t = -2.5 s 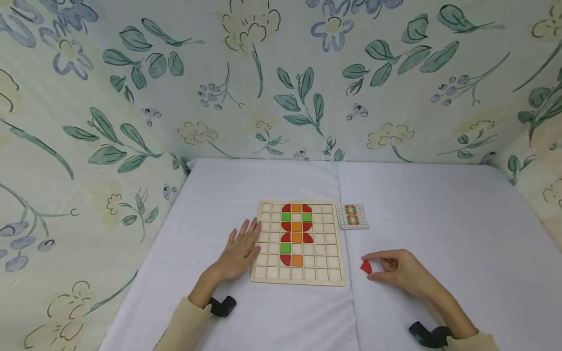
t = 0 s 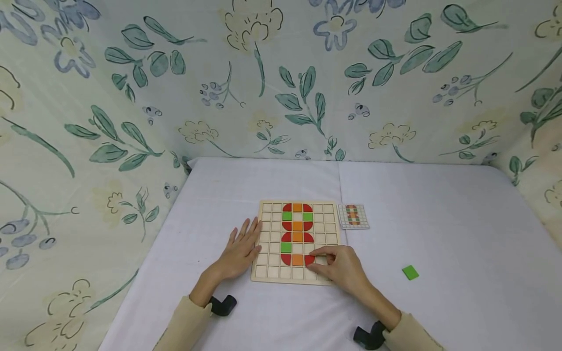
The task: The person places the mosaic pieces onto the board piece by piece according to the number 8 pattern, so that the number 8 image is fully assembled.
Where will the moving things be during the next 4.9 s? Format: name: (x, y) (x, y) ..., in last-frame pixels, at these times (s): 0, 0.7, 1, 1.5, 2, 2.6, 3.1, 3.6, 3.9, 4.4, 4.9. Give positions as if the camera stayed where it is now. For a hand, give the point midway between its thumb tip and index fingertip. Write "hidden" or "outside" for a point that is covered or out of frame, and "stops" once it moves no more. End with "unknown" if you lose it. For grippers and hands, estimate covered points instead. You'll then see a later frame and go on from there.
green square mosaic piece: (410, 272) (410, 272) (410, 272) (410, 272) (410, 272) (411, 271) (403, 266) (360, 254) (336, 252) (310, 249) (309, 249)
right hand: (313, 264) (325, 259) (354, 253) (403, 259) (420, 270) (417, 277) (409, 269) (366, 257) (341, 256) (314, 253) (313, 252)

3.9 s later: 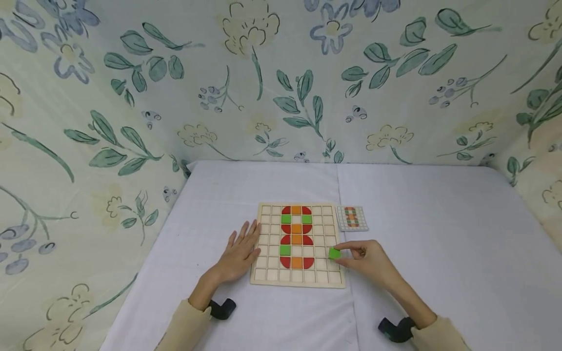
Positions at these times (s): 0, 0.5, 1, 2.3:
green square mosaic piece: (335, 253) (309, 251) stops
right hand: (340, 258) (313, 255) stops

